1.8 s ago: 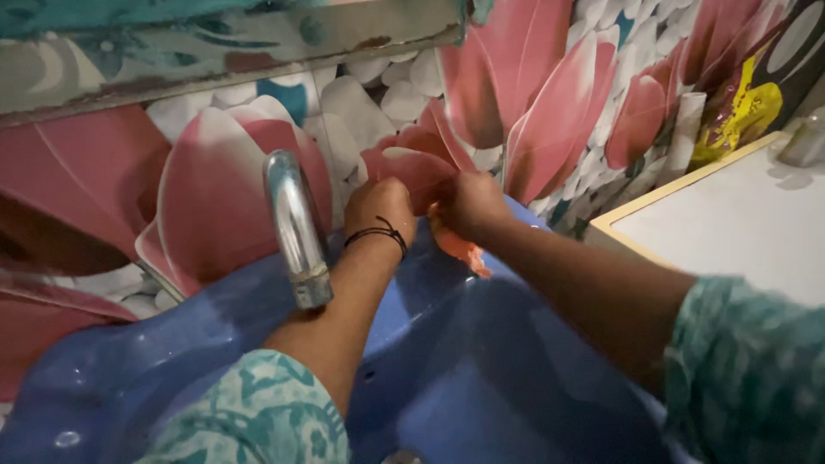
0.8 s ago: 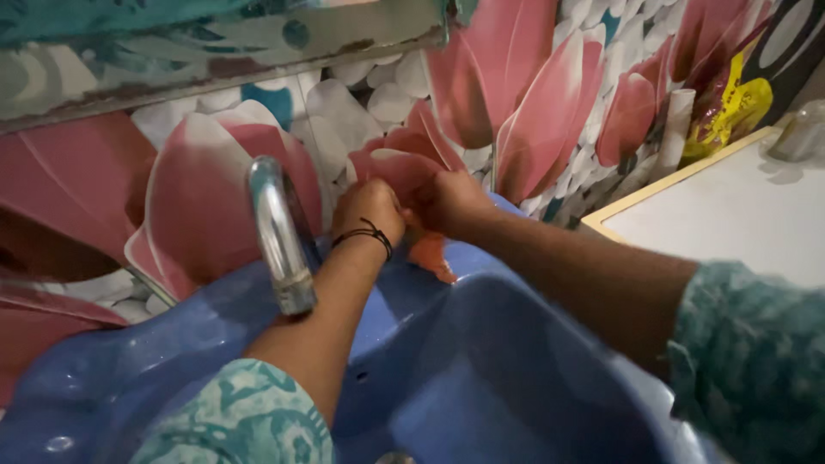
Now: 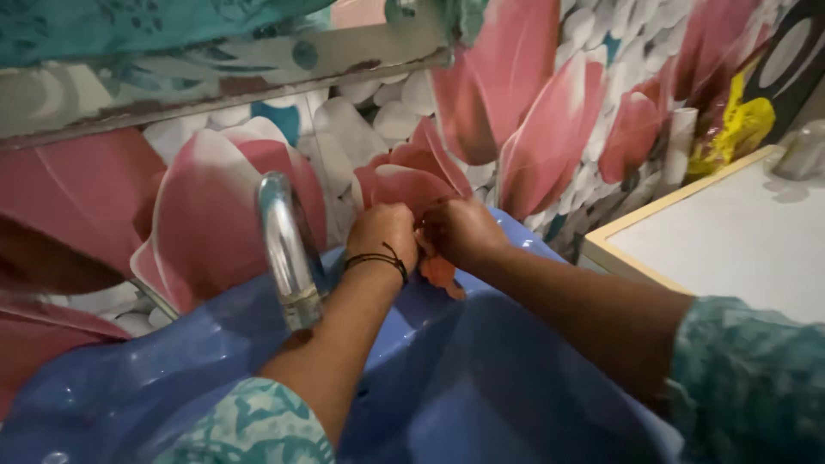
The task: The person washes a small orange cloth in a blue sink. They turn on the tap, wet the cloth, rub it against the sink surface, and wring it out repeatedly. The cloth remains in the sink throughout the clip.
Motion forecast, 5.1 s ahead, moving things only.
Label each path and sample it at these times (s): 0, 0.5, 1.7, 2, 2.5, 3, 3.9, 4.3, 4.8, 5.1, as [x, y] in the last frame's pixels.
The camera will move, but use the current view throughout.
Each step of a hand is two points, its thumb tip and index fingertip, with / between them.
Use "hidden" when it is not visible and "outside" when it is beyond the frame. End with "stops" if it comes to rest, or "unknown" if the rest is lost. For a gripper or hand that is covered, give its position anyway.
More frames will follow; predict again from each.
small orange cloth: [437, 269] [473, 298] [505, 283] [548, 310] [535, 305] [532, 303] [594, 363] [622, 356] [591, 346] [578, 347]
left hand: [408, 226]/[405, 227] [464, 287]/[452, 267] [507, 262]/[495, 262] [550, 291]/[538, 285] [537, 283]/[521, 279] [535, 280]/[517, 275] [601, 340]/[586, 345] [620, 356]/[611, 358] [596, 339]/[588, 355] [572, 349]/[574, 331]
right hand: [433, 237]/[423, 226] [473, 284]/[465, 277] [532, 254]/[542, 245] [538, 238]/[548, 236] [534, 243]/[540, 235] [563, 255]/[549, 273] [578, 269]/[570, 269] [577, 268]/[572, 278] [579, 267]/[573, 266] [581, 264]/[571, 265]

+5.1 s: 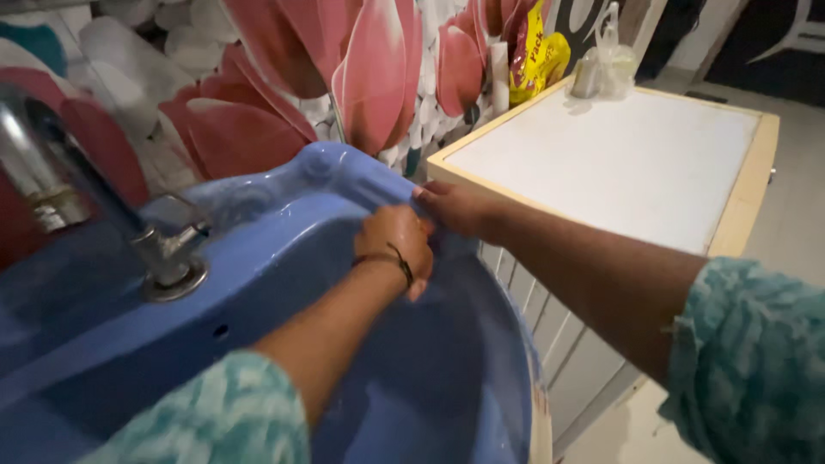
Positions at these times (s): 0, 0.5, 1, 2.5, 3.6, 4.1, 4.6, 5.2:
small orange cloth: [421, 264] [424, 205] hidden [448, 207] hidden [389, 175] [415, 209] [454, 262]
left hand: [416, 266]/[418, 252] [415, 192]/[415, 198] [405, 210]/[384, 185] [403, 217]/[353, 171] [402, 218]/[349, 168] [410, 216]/[359, 169] [423, 232]/[416, 199] [437, 283]/[441, 232]
right hand: [417, 191]/[417, 196] [420, 184]/[398, 170] [449, 211]/[433, 205] [420, 197]/[406, 202] [383, 195]/[386, 196] [393, 192]/[383, 190] [437, 214]/[418, 212] [449, 257]/[457, 237]

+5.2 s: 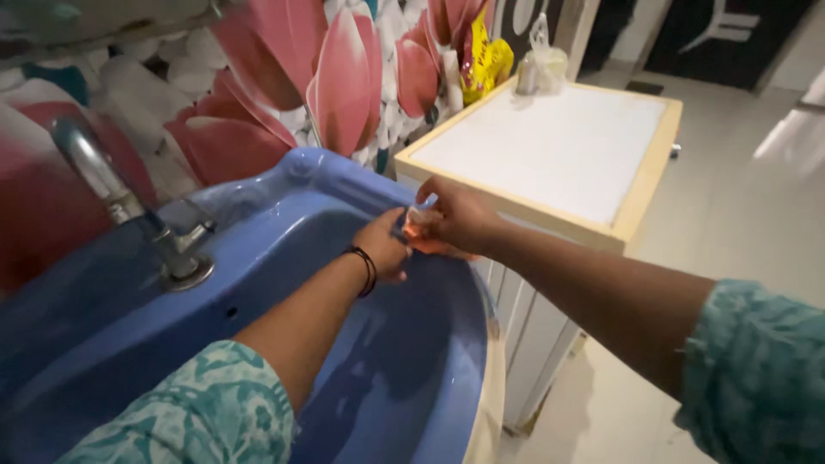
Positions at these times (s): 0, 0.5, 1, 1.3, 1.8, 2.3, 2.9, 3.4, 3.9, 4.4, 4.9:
small orange cloth: [420, 232] [431, 253] [418, 261] [411, 257] [385, 232] [392, 240] [401, 244] [408, 242] [377, 227] [382, 235] [378, 246]
left hand: [408, 253]/[409, 211] [427, 271]/[434, 243] [411, 255]/[404, 251] [409, 246]/[397, 243] [370, 211]/[365, 212] [384, 214]/[374, 215] [399, 217]/[391, 216] [407, 217]/[394, 219] [372, 202]/[357, 202] [370, 205]/[367, 201] [373, 211]/[364, 214]
right hand: [415, 228]/[421, 212] [429, 257]/[435, 260] [447, 227]/[450, 219] [432, 209]/[443, 197] [406, 205]/[428, 195] [398, 201]/[423, 196] [400, 196]/[426, 195] [402, 193]/[432, 186] [400, 191]/[428, 186] [389, 199]/[400, 182] [363, 175]/[384, 186]

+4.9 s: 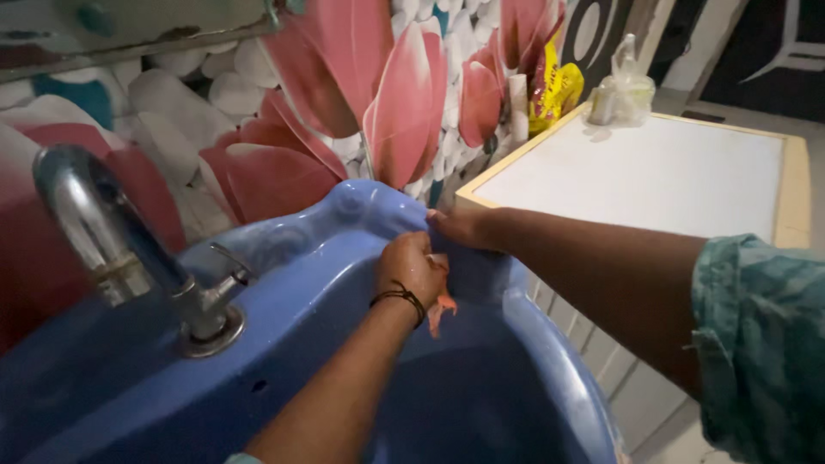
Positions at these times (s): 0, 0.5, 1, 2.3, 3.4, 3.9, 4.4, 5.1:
small orange cloth: [441, 299] [412, 262] [411, 272] [464, 250] [475, 236] [456, 228] [466, 232] [458, 233]
left hand: [437, 257]/[425, 260] [402, 229]/[386, 225] [405, 236]/[388, 237] [406, 240]/[396, 255] [397, 246]/[385, 259] [392, 249]/[383, 258] [405, 242]/[393, 253] [407, 242]/[398, 253]
right hand: [425, 212]/[444, 224] [428, 204]/[439, 239] [428, 211]/[441, 233] [448, 226]/[430, 222] [436, 227]/[423, 228] [410, 215]/[404, 213] [428, 216]/[414, 219] [417, 214]/[409, 218]

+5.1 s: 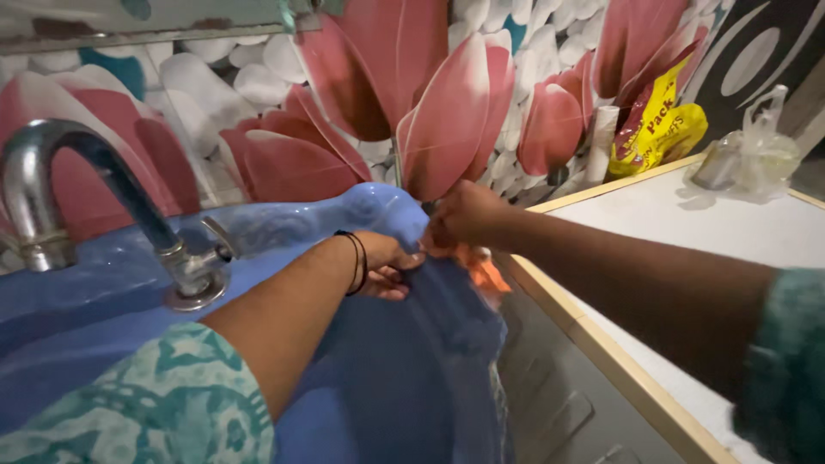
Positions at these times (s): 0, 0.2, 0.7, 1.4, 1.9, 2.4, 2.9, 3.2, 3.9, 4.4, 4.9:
small orange cloth: [477, 267] [461, 251] [473, 256] [487, 269] [469, 259] [479, 263] [467, 250] [485, 266] [472, 258] [469, 251] [471, 259]
left hand: [425, 260]/[417, 266] [427, 265]/[391, 248] [435, 251]/[415, 219] [433, 261]/[407, 208] [436, 266]/[415, 213] [435, 264]/[412, 211] [437, 265]/[414, 213] [436, 262]/[411, 208] [436, 265]/[416, 211] [437, 265]/[412, 212] [428, 271]/[417, 221]
right hand: [440, 235]/[433, 237] [422, 222]/[423, 223] [439, 237]/[441, 232] [462, 251]/[455, 250] [421, 223]/[427, 220] [458, 243]/[445, 242] [427, 226]/[432, 225] [462, 255]/[452, 253] [422, 221]/[426, 220] [435, 225]/[435, 223] [454, 237]/[454, 239]

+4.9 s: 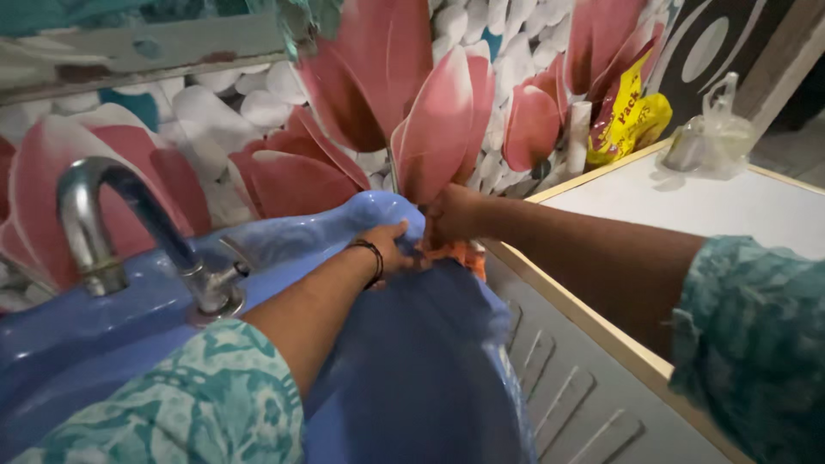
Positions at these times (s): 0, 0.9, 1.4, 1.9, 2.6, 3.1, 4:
small orange cloth: [462, 254] [439, 239] [401, 211] [335, 252] [295, 269] [314, 263] [303, 290]
curved chrome tap spout: [106, 173] [106, 173] [106, 173] [106, 173] [84, 198] [70, 200] [70, 200]
left hand: [423, 269]/[407, 224] [373, 194]/[376, 202] [325, 188]/[330, 188] [315, 229]/[308, 221] [192, 258]/[187, 248] [241, 257]/[243, 248] [259, 241]/[252, 232]
right hand: [443, 236]/[444, 237] [452, 201]/[420, 191] [404, 180]/[400, 182] [314, 216]/[302, 206] [278, 232]/[274, 228] [306, 229]/[308, 220] [269, 242]/[267, 233]

